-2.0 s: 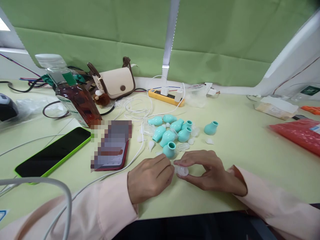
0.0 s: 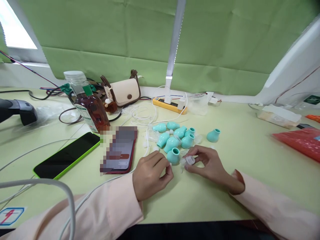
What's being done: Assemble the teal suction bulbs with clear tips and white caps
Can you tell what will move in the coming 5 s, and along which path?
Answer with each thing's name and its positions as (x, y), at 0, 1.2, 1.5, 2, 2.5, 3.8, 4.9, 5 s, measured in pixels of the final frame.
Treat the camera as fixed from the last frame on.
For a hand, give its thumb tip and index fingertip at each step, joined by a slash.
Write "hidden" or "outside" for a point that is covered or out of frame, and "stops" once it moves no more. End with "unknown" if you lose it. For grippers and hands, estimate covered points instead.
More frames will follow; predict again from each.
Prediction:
clear plastic tip: (189, 160) (197, 139) hidden hidden hidden hidden hidden hidden
teal suction bulb: (173, 157) (173, 144) (172, 134) (169, 136) (176, 127) (174, 130) stops
teal suction bulb: (172, 143) (170, 134) (171, 128) (185, 133) stops
teal suction bulb: (163, 139) (160, 133) (162, 126) stops
left hand: (168, 166)/(169, 172) (158, 153)/(166, 144) (160, 154)/(166, 153) (164, 158)/(167, 159) (160, 159)/(160, 161) (172, 173)/(171, 170) (169, 172)/(170, 166) (170, 172)/(170, 167)
right hand: (187, 168)/(189, 162) (172, 152)/(163, 152) (172, 141)/(166, 142) (170, 157)/(166, 155) (171, 140)/(170, 140) (179, 157)/(176, 155) (175, 153)/(173, 153) (175, 163)/(173, 163)

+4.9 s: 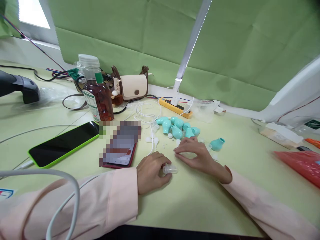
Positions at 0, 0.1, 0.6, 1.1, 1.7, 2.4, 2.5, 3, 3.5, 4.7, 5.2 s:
clear plastic tip: (170, 169) (170, 170) (168, 170) (168, 169) (170, 169) (175, 172) (176, 171) (177, 172) (177, 171) (175, 172) (170, 165)
left hand: (170, 174)/(171, 168) (171, 174)/(171, 170) (172, 174)/(171, 170) (172, 173)/(171, 170) (172, 173)/(173, 167) (172, 171)/(177, 171) (172, 171)/(178, 171) (173, 173)/(179, 174) (170, 169)/(179, 171) (176, 177)/(179, 169) (172, 171)/(172, 164)
right hand: (178, 155)/(176, 156) (178, 166)/(176, 165) (176, 170)/(171, 169) (177, 172)/(171, 168) (175, 170)/(171, 164) (174, 177)/(173, 171) (173, 180)/(171, 167) (173, 180)/(173, 178) (172, 178)/(170, 168) (178, 181)/(170, 175) (195, 161)/(199, 143)

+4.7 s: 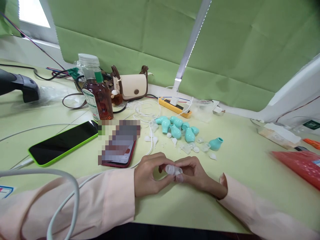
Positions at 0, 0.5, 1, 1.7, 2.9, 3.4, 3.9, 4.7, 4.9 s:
teal suction bulb: (215, 144) (215, 144) (215, 144) (205, 144) (191, 162) (191, 166) (191, 173) (188, 175) (188, 174)
clear plastic tip: (173, 171) (168, 164) (167, 163) (169, 164) (170, 162) (171, 162) (171, 171) (173, 175) (173, 174)
left hand: (174, 175)/(177, 168) (170, 169)/(170, 162) (171, 168)/(170, 164) (172, 170)/(175, 163) (172, 168)/(175, 159) (175, 168)/(175, 161) (174, 176)/(176, 170) stops
right hand: (176, 180)/(168, 173) (193, 160)/(196, 142) (220, 148)/(218, 144) (211, 150)/(201, 138) (192, 172)/(186, 158) (190, 174)/(183, 159) (185, 180)/(181, 166) (182, 183)/(176, 166) (182, 183)/(176, 165)

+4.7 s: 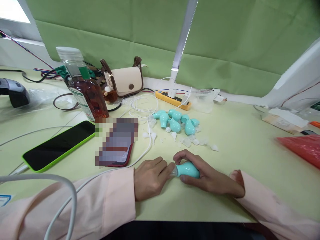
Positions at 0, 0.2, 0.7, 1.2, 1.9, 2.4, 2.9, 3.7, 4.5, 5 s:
teal suction bulb: (189, 170) (188, 169) (190, 166) (154, 164) (156, 166) (161, 173) (160, 176) (160, 176) (164, 181) (163, 180)
clear plastic tip: (173, 171) (173, 171) (174, 168) (163, 156) (165, 156) (175, 168) (174, 171) (173, 173) (174, 179) (173, 176)
white cone cap: hidden hidden (197, 142) (197, 141) (197, 141) (192, 171) (187, 171) (184, 173) (182, 178) (181, 176)
left hand: (172, 173)/(174, 167) (172, 173)/(174, 166) (174, 171)/(178, 161) (167, 160)/(166, 153) (170, 163)/(168, 153) (177, 175)/(179, 161) (178, 178)/(179, 166) (178, 181)/(176, 168) (178, 185)/(177, 173) (177, 182)/(176, 171)
right hand: (182, 179)/(175, 162) (182, 179)/(175, 161) (182, 175)/(181, 161) (187, 165)/(186, 152) (197, 143)/(196, 141) (190, 177)/(188, 168) (187, 176)/(180, 166) (189, 181)/(183, 178) (188, 186)/(187, 189) (185, 181)/(186, 186)

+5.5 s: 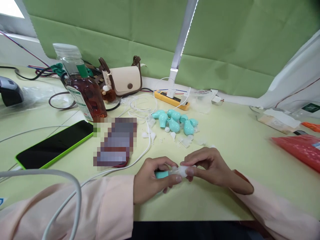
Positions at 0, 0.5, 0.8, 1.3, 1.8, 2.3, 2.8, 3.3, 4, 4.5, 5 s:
teal suction bulb: (161, 175) (162, 188) (163, 188) (163, 188) (163, 187) (162, 187) (158, 187) (159, 190) (157, 167) (157, 164) (156, 177)
clear plastic tip: (174, 172) (179, 174) (180, 174) (180, 174) (180, 174) (178, 173) (176, 170) (177, 172) (171, 163) stops
white cone cap: (183, 171) (186, 170) (187, 170) (188, 170) (187, 169) (184, 168) (182, 165) (181, 169) (180, 162) (178, 159) (177, 155)
left hand: (182, 178)/(179, 172) (186, 182)/(185, 187) (186, 183)/(186, 188) (185, 182)/(180, 190) (184, 178)/(177, 191) (184, 177)/(178, 188) (179, 170)/(182, 183) (181, 174)/(181, 187) (176, 170)/(171, 165) (176, 165)/(171, 168) (171, 154)/(172, 173)
right hand: (187, 174)/(182, 172) (183, 161)/(188, 176) (184, 153)/(185, 176) (187, 157)/(193, 174) (185, 157)/(197, 171) (185, 153)/(186, 170) (185, 155)/(181, 170) (180, 156)/(182, 177) (179, 156)/(190, 171) (177, 150)/(184, 171) (181, 151)/(177, 156)

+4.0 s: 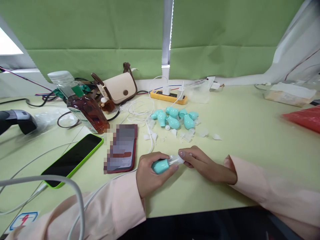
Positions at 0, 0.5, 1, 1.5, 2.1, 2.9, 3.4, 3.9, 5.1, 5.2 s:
teal suction bulb: (161, 167) (160, 164) (161, 175) (162, 177) (161, 177) (162, 176) (181, 160) (235, 104) (218, 115) (218, 115)
clear plastic tip: (173, 161) (172, 158) (173, 159) (174, 162) (173, 161) (175, 158) (191, 144) (246, 92) (224, 106) (224, 106)
white cone cap: (181, 159) (179, 156) (178, 152) (179, 154) (177, 154) (179, 152) (197, 136) (252, 88) (227, 101) (227, 101)
left hand: (178, 167)/(173, 163) (177, 161)/(174, 165) (171, 152)/(175, 169) (172, 155)/(176, 171) (172, 155)/(175, 170) (174, 157)/(175, 164) (172, 157)/(178, 159) (173, 162)/(178, 164) stops
right hand: (179, 153)/(192, 165) (176, 147)/(187, 166) (179, 148)/(178, 153) (179, 152)/(180, 159) (179, 155)/(181, 156) (181, 148)/(180, 151) (199, 131)/(196, 132) (254, 81)/(253, 82) (199, 120)/(198, 117) (191, 134)/(185, 126)

